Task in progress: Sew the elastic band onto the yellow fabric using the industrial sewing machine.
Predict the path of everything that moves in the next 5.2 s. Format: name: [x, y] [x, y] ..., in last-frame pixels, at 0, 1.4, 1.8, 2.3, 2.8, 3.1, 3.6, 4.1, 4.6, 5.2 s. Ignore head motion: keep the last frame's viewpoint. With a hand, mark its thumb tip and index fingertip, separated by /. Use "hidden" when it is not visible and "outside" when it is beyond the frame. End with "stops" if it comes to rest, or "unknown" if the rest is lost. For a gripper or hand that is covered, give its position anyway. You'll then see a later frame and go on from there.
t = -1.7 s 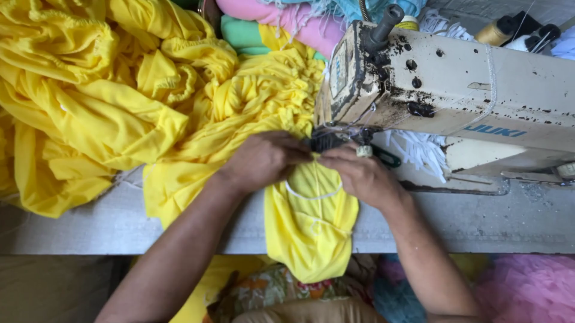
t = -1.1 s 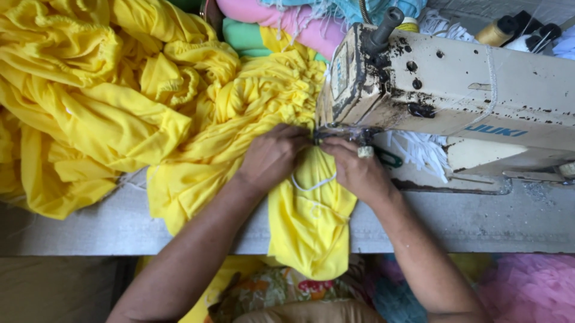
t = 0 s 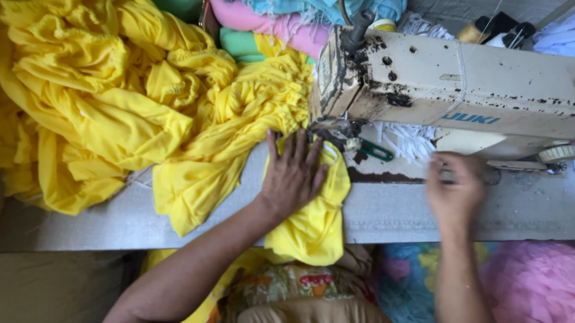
yellow fabric piece: [310, 215] [277, 207] [283, 205] [269, 185] [272, 184] [262, 179] [282, 183] [256, 187] [246, 163] [199, 174]
white elastic band: [332, 154] [302, 147] [299, 144] [299, 144] [299, 144] [299, 144] [307, 147] [309, 181] [291, 171] [292, 164]
green thread snips: [374, 150] [353, 159] [312, 180] [349, 157] [395, 146] stops
left hand: [330, 169]/[323, 136] [280, 185]/[283, 175] [273, 180]/[275, 174] [309, 262]/[306, 242] [242, 235]/[259, 234] [210, 168]/[240, 146] [286, 180]/[298, 173] [295, 241]/[318, 224] [293, 187]/[310, 174] [283, 144]/[291, 134]
right hand: [438, 161]/[434, 157] [347, 165]/[350, 154] [309, 190]/[311, 170] [343, 162]/[353, 144] [313, 189]/[314, 185] [280, 237]/[294, 224] [311, 231]/[312, 229] [321, 224]/[318, 196] [299, 227]/[291, 222] [305, 168]/[301, 166]

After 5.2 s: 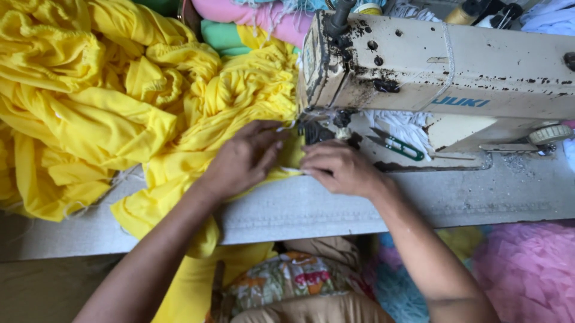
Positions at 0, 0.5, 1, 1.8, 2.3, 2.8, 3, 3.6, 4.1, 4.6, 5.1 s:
yellow fabric piece: [193, 184] [208, 182] [214, 194] [213, 188] [202, 178] [239, 155] [207, 186] [240, 200] [218, 191] [210, 171] [216, 182]
white elastic band: [289, 169] [295, 168] [301, 167] [287, 219] [287, 184] [273, 152] [280, 162] [302, 193] [298, 184] [294, 174] [290, 164]
left hand: [279, 149]/[287, 139] [292, 217]/[307, 200] [305, 214]/[293, 218] [287, 189]/[288, 183] [283, 164]/[290, 153] [258, 166]/[255, 151] [298, 220]/[294, 200] [297, 261]/[309, 240] [288, 188]/[286, 184] [284, 172]/[293, 159] [280, 231]/[260, 235]
right hand: [303, 171]/[298, 169] [289, 207]/[290, 182] [310, 232]/[317, 238] [305, 231]/[297, 228] [303, 189]/[294, 186] [293, 177]/[288, 158] [300, 222]/[295, 206] [313, 230]/[315, 194] [301, 238]/[298, 235] [300, 192]/[291, 190] [308, 204]/[297, 183]

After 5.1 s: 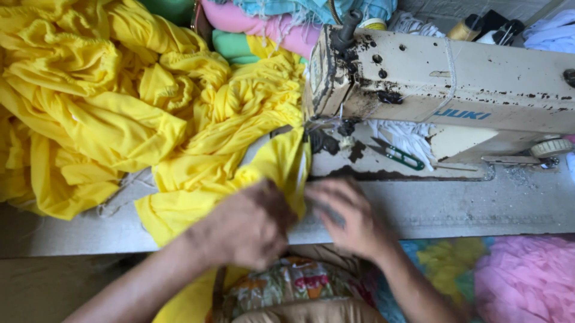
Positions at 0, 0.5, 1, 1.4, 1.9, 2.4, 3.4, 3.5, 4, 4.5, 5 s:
yellow fabric piece: [229, 187] [238, 188] [222, 180] [221, 166] [227, 193] [216, 176] [205, 154] [197, 156] stops
yellow fabric piece: hidden hidden hidden hidden hidden hidden [187, 286] [187, 286] [187, 249] [193, 244] [213, 246]
left hand: [290, 236]/[269, 240] [299, 194]/[315, 182] [299, 172]/[304, 162] [271, 198]/[274, 192] [288, 196]/[314, 177] [290, 173]/[298, 159] [271, 155]/[274, 152] [252, 200]/[266, 194] [252, 237]/[247, 229] [242, 229]/[248, 230] [181, 242]/[187, 241]
right hand: [316, 210]/[307, 190] [306, 261]/[301, 255] [303, 214]/[300, 212] [303, 189]/[294, 181] [309, 256]/[304, 254] [306, 218]/[298, 214] [274, 231]/[262, 198] [282, 291]/[274, 292] [259, 238]/[256, 212] [261, 226]/[263, 222] [269, 259]/[264, 230]

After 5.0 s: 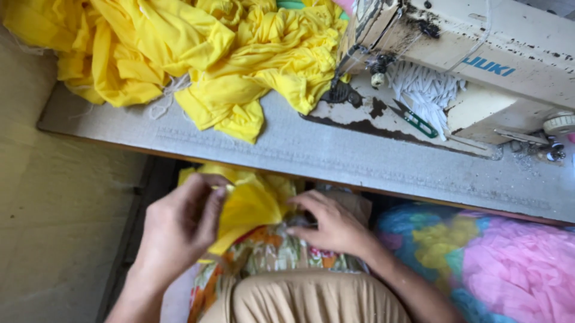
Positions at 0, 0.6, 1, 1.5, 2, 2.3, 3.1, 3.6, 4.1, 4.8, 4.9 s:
yellow fabric piece: [243, 206] [362, 240] [337, 199] [334, 196] [343, 192] [339, 186] [342, 191] stops
white elastic band: hidden hidden hidden [434, 140] [425, 146] [430, 163] [332, 201] [287, 168] [316, 224] stops
left hand: [222, 193]/[226, 194] [361, 188]/[360, 186] [333, 124]/[332, 119] [328, 109]/[328, 103] [327, 163]/[331, 146] [314, 197]/[321, 183] [275, 212]/[292, 204] [183, 159]/[180, 153] [303, 194]/[305, 172] [318, 188]/[325, 170] [329, 186]/[335, 169]
right hand: [290, 231]/[288, 204] [396, 198]/[392, 207] [361, 140]/[370, 139] [422, 140]/[427, 135] [425, 147]/[428, 140] [427, 152]/[433, 148] [380, 199]/[377, 192] [394, 184]/[394, 176] [357, 202]/[353, 195] [327, 194]/[324, 190] [332, 186]/[328, 180]

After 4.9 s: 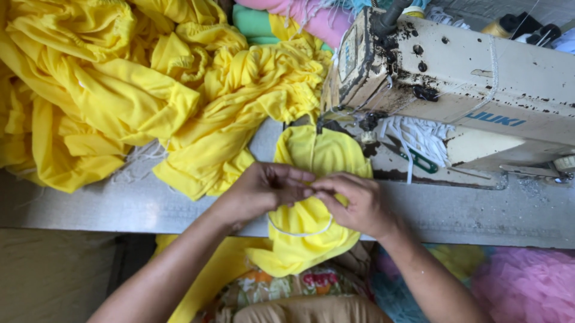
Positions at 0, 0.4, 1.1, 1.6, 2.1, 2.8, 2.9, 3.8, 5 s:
yellow fabric piece: [313, 211] [316, 204] [316, 200] [317, 202] [320, 208] [328, 213] [330, 213] [316, 205] [276, 186]
white elastic band: [299, 234] [308, 189] [308, 187] [314, 174] [317, 180] [340, 156] [341, 157] [322, 160] [303, 153]
left hand: [311, 195]/[317, 175] [312, 137]/[312, 132] [313, 148]/[310, 135] [305, 143]/[316, 138] [308, 137]/[314, 139] [346, 172]/[330, 129] [345, 173]/[331, 132] [322, 162]/[328, 154] [200, 206]/[225, 190]
right hand: [316, 193]/[311, 187] [326, 144]/[323, 138] [322, 147]/[321, 138] [338, 154]/[324, 148] [340, 153]/[325, 145] [509, 187]/[500, 175] [522, 184]/[511, 172] [369, 153]/[378, 142] [316, 208]/[321, 207]

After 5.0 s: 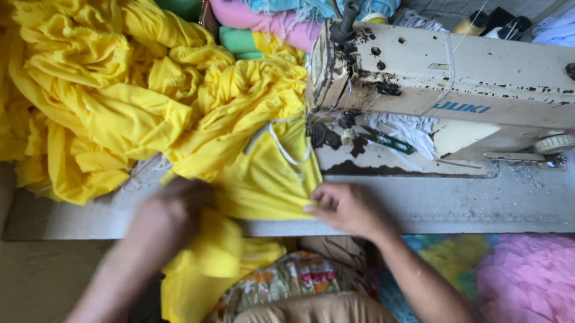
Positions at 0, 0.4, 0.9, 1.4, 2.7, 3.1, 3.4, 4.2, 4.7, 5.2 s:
yellow fabric piece: [256, 188] [255, 204] [249, 196] [228, 187] [224, 186] [251, 192] [251, 193] [222, 174] [257, 166] [257, 167]
white elastic band: [289, 157] [292, 211] [308, 190] [290, 217] [297, 211] [307, 178] [304, 177] [298, 172] [284, 155] [290, 154]
pile of yellow garments: [130, 90] [130, 90] [130, 90] [130, 90] [130, 90] [130, 90] [130, 90] [130, 90] [116, 85] [90, 83]
left hand: [192, 214]/[215, 198] [306, 163]/[292, 154] [298, 246]/[315, 233] [294, 185]/[305, 171] [305, 161]/[297, 155] [309, 251]/[314, 226] [309, 257]/[312, 228] [295, 160]/[301, 150] [263, 122]/[258, 69] [152, 45]/outside
right hand: [306, 210]/[311, 208] [288, 253]/[291, 244] [317, 235]/[318, 197] [304, 236]/[298, 231] [299, 232]/[297, 225] [318, 217]/[320, 204] [319, 226]/[305, 213] [304, 173]/[297, 170] [302, 169]/[293, 156] [298, 179]/[303, 170]

